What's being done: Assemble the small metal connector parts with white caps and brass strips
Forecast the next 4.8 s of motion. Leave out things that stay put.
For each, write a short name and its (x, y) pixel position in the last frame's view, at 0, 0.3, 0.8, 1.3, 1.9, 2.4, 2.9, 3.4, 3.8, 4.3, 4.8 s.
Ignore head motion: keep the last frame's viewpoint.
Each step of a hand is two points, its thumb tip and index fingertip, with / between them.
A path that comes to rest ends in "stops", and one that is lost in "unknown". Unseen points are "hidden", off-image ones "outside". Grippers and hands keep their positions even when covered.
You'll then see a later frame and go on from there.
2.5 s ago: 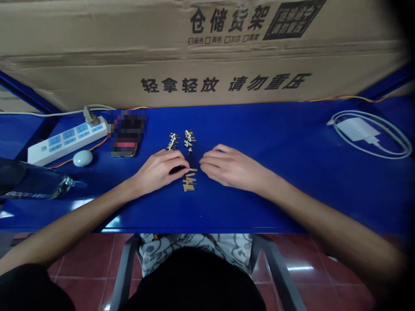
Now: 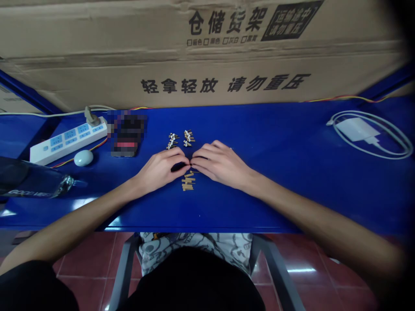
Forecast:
brass strip connector with white cap: (191, 165) (182, 167) (177, 173) (172, 180) stops
brass strip connector with white cap: (187, 144) (187, 144) (187, 144) (189, 155) (187, 159) (185, 158) (186, 162) (181, 166) (179, 169) (176, 173) (173, 177)
brass strip connector with white cap: hidden hidden hidden hidden hidden hidden hidden (191, 139) (191, 139) (191, 142) (185, 158)
left hand: (190, 167)/(189, 166) (179, 167)/(179, 169) (176, 177)/(172, 174) (183, 161)/(184, 151) (185, 159)/(186, 160) (184, 161)/(185, 161) (185, 166)/(184, 167) (178, 168)/(176, 168) (173, 180)/(168, 180) (174, 181)/(169, 179) (181, 163)/(178, 160)
right hand: (195, 165)/(192, 165) (211, 157)/(207, 159) (195, 148)/(193, 143) (195, 154)/(196, 155) (192, 162)/(189, 161) (192, 157)/(189, 158) (188, 165)/(185, 161) (211, 151)/(207, 153) (210, 146)/(203, 146) (198, 145)/(193, 144) (192, 156)/(191, 159)

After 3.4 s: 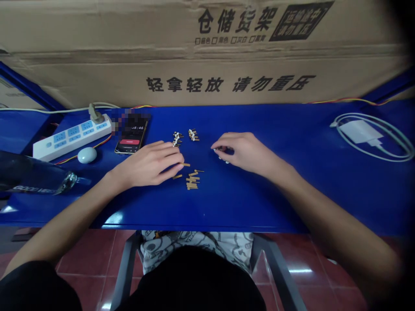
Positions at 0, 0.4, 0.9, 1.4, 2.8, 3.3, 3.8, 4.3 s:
brass strip connector with white cap: (186, 164) (183, 168) (180, 172) (177, 176) stops
brass strip connector with white cap: (195, 138) (195, 138) (195, 141) (190, 157) (191, 163) (177, 168) (178, 171) (176, 174)
brass strip connector with white cap: hidden hidden hidden hidden (194, 136) (194, 136) (193, 137) (192, 153)
left hand: (183, 167)/(181, 166) (178, 179)/(172, 178) (178, 179)/(173, 178) (185, 162)/(182, 159) (187, 163)/(184, 167) (174, 169)/(175, 169) (177, 171)/(175, 173) (181, 160)/(181, 160)
right hand: (216, 151)/(211, 152) (214, 146)/(207, 146) (202, 144)/(197, 143) (197, 155)/(195, 158) (204, 161)/(205, 162) (219, 142)/(210, 139) (199, 142)/(191, 136) (197, 152)/(193, 156)

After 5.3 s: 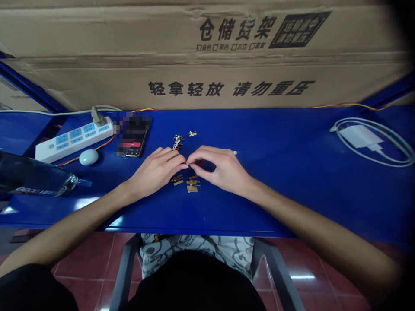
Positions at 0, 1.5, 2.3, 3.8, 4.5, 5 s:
brass strip connector with white cap: (187, 164) (186, 160) (181, 167) (179, 176) (174, 180) (175, 180)
brass strip connector with white cap: (193, 134) (193, 134) (193, 134) (200, 158) (201, 157) (203, 162)
left hand: (188, 167)/(183, 167) (180, 160)/(180, 163) (178, 168)/(172, 168) (179, 177)/(177, 177) (180, 189)/(176, 179) (185, 164)/(182, 162)
right hand: (195, 163)/(189, 166) (191, 165)/(192, 161) (215, 155)/(211, 159) (206, 156)/(199, 159) (204, 155)/(197, 156) (205, 153)/(198, 156)

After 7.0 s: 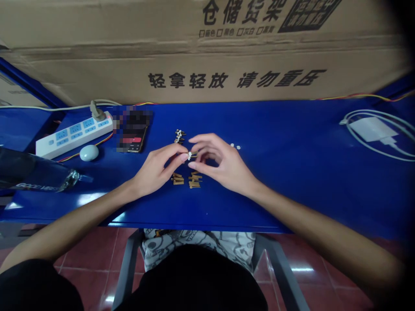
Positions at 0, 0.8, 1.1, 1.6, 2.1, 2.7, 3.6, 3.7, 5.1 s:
brass strip connector with white cap: (191, 155) (190, 155) (188, 155) (189, 155) (199, 144) (183, 158) (174, 168) stops
left hand: (188, 158)/(190, 158) (185, 158)/(186, 159) (184, 159)/(184, 162) (185, 159)/(185, 162) (198, 146)/(197, 152) (179, 158)/(177, 159) (173, 145)/(168, 147) (174, 145)/(170, 143) (178, 150)/(180, 143)
right hand: (189, 166)/(189, 150) (189, 162)/(190, 153) (189, 164)/(190, 155) (191, 161)/(187, 152) (199, 148)/(198, 142) (218, 142)/(216, 143) (218, 144)/(215, 146) (218, 145)/(214, 146) (213, 148)/(206, 149)

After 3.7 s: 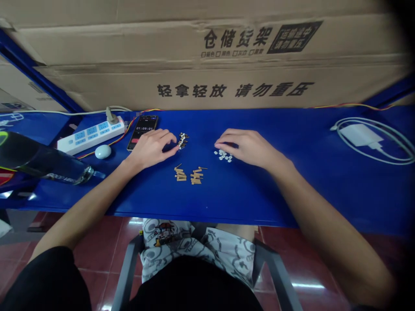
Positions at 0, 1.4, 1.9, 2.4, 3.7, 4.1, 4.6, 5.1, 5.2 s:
brass strip connector with white cap: (181, 146) (181, 148) (184, 151) (180, 149) (191, 155) (189, 153) (193, 157) (193, 151) (193, 151)
left hand: (178, 146)/(174, 144) (182, 150)/(183, 144) (184, 153)/(185, 152) (180, 151)/(184, 149) (196, 157)/(188, 149) (193, 159)/(188, 151) (197, 163)/(192, 160) (191, 155)/(192, 151) (191, 155)/(192, 153)
right hand: (217, 146)/(214, 148) (213, 149)/(207, 150) (202, 160)/(196, 157) (199, 158)/(195, 155) (196, 160)/(189, 159) (194, 160)/(191, 155) (195, 158)/(193, 154) (199, 151)/(200, 148) (198, 152)/(198, 149)

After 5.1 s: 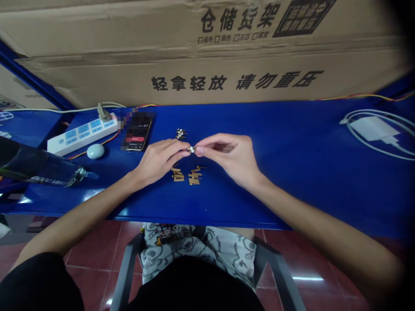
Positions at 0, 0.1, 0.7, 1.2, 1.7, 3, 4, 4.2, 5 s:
brass strip connector with white cap: (191, 149) (191, 149) (191, 151) (192, 151) (191, 153) (192, 156) (192, 151) (180, 141) (174, 163)
left hand: (189, 154)/(191, 149) (189, 153)/(191, 151) (188, 155)/(190, 157) (189, 155)/(188, 158) (189, 157)/(189, 161) (189, 160)/(188, 163) (185, 152)/(182, 156) (176, 142)/(173, 148) (175, 157)/(166, 160)
right hand: (197, 149)/(198, 146) (196, 150)/(197, 147) (193, 157)/(193, 148) (192, 158)/(192, 151) (192, 159)/(191, 154) (193, 167)/(196, 156) (197, 157)/(201, 150) (209, 147)/(213, 146) (223, 154)/(216, 154)

